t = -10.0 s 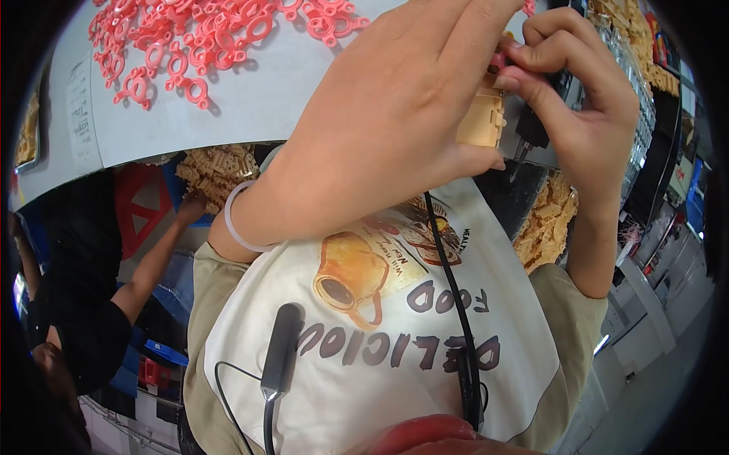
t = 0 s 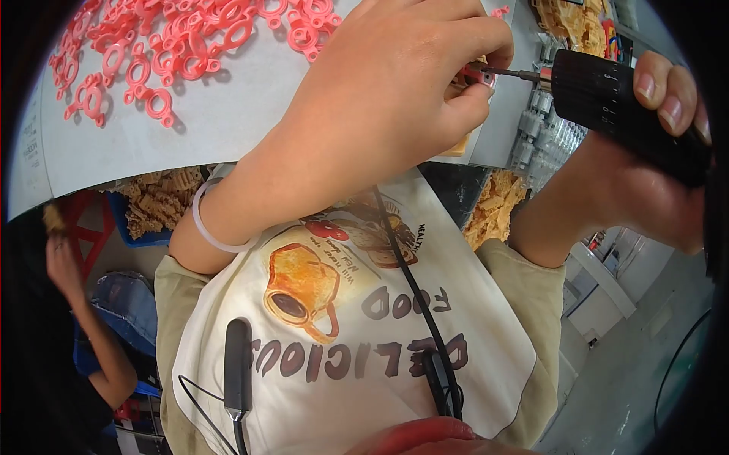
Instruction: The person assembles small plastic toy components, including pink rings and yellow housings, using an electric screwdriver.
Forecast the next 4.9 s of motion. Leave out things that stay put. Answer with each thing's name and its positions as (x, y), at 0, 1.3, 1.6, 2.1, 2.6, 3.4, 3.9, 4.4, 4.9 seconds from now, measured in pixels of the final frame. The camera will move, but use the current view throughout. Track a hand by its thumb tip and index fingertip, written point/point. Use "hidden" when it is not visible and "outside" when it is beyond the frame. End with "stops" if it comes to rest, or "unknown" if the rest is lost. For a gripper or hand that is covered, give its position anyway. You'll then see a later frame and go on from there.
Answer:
yellow plastic housing: (458, 141) (453, 149) (456, 133) outside hidden hidden hidden hidden hidden
black electric screwdriver: (624, 110) (597, 124) (638, 140) (636, 197) (632, 180) (510, 54) stops
yellow plastic housing: hidden hidden hidden hidden hidden hidden hidden (593, 78) (447, 107)
left hand: (481, 96)/(491, 69) (480, 86)/(486, 53) (478, 85)/(488, 52) outside unknown

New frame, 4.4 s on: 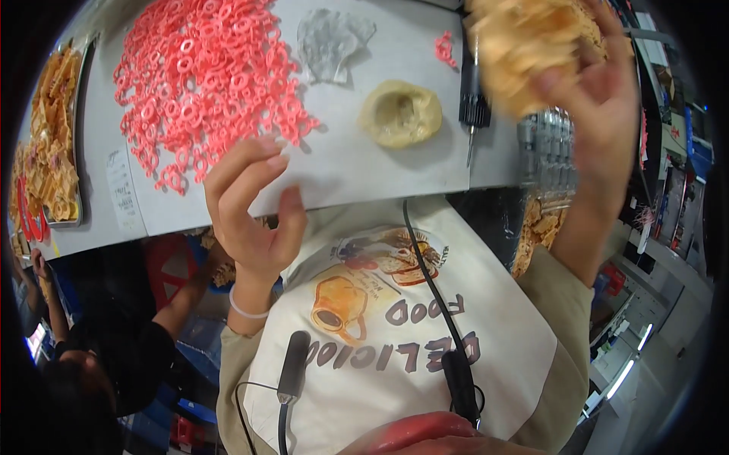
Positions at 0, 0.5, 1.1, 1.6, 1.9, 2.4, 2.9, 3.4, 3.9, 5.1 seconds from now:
yellow plastic housing: (518, 63) (405, 151) (400, 150) (394, 147) (392, 151) (403, 145) (407, 162) (406, 158) (407, 157) (414, 160)
small silver motor: hidden hidden hidden hidden hidden (440, 101) (428, 109) (417, 116) (416, 114) hidden
left hand: (296, 183)/(276, 155) (396, 195)/(438, 99) (401, 183)/(422, 87) (392, 176)/(415, 84) (396, 179)/(410, 86) (416, 186)/(436, 80) (410, 184)/(440, 72) (405, 175)/(424, 70) (405, 172)/(409, 79) (396, 184)/(403, 120)
right hand: (523, 54)/outside (422, 156)/(439, 104) (597, 124)/(598, 100) (608, 143)/(615, 130) (606, 144)/(616, 144) (460, 115)/(451, 83) (428, 138)/(421, 122) outside outside (446, 115)/(428, 95)

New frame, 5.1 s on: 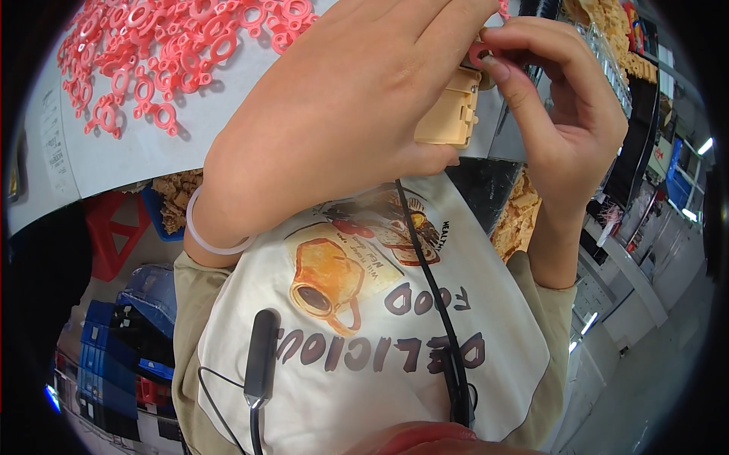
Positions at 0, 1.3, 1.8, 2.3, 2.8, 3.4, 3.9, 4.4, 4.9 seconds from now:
black electric screwdriver: hidden (530, 26) hidden hidden hidden (669, 116) (655, 118) (655, 154) (652, 154)
yellow plastic housing: (451, 110) (448, 106) (448, 105) (460, 113) (485, 99) (450, 108) (450, 104) (447, 105) (456, 131)
pink plastic ring: (481, 55) (464, 52) (469, 64) (483, 96) (500, 74) (474, 62) (473, 62) (473, 68) (477, 73)
left hand: (417, 135)/(451, 57) (444, 100)/(465, 49) (467, 77)/(476, 49) (465, 108)/(485, 80) (477, 92)/(498, 63) (467, 75)/(472, 50) (469, 73)/(471, 48) (464, 79)/(472, 54) (461, 81)/(475, 57)
right hand: (501, 68)/(494, 38) (515, 25)/(560, 9) unknown

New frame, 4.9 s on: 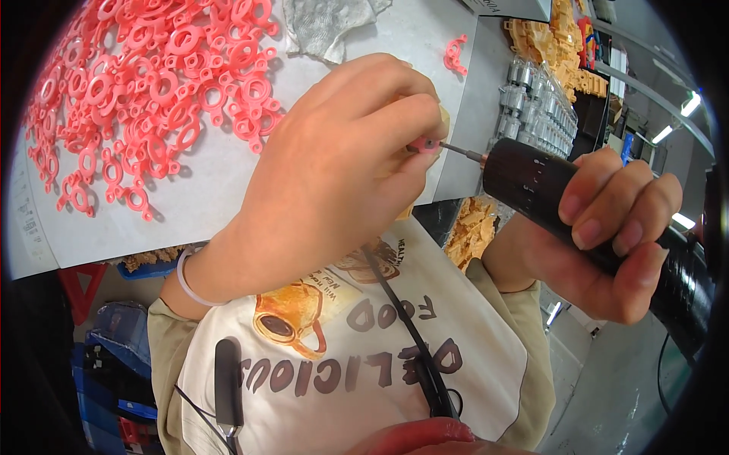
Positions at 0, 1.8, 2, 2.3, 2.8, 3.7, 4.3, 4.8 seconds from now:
black electric screwdriver: (579, 212) outside hidden hidden (648, 139) (581, 185) stops
pink plastic ring: (424, 144) (424, 150) (425, 142) (420, 140) (417, 131) (425, 136) stops
left hand: (409, 150)/(423, 132) (415, 158)/(424, 141) (414, 155)/(424, 135) (415, 154)/(419, 135) (423, 146)/(425, 120) (424, 146)/(430, 118) stops

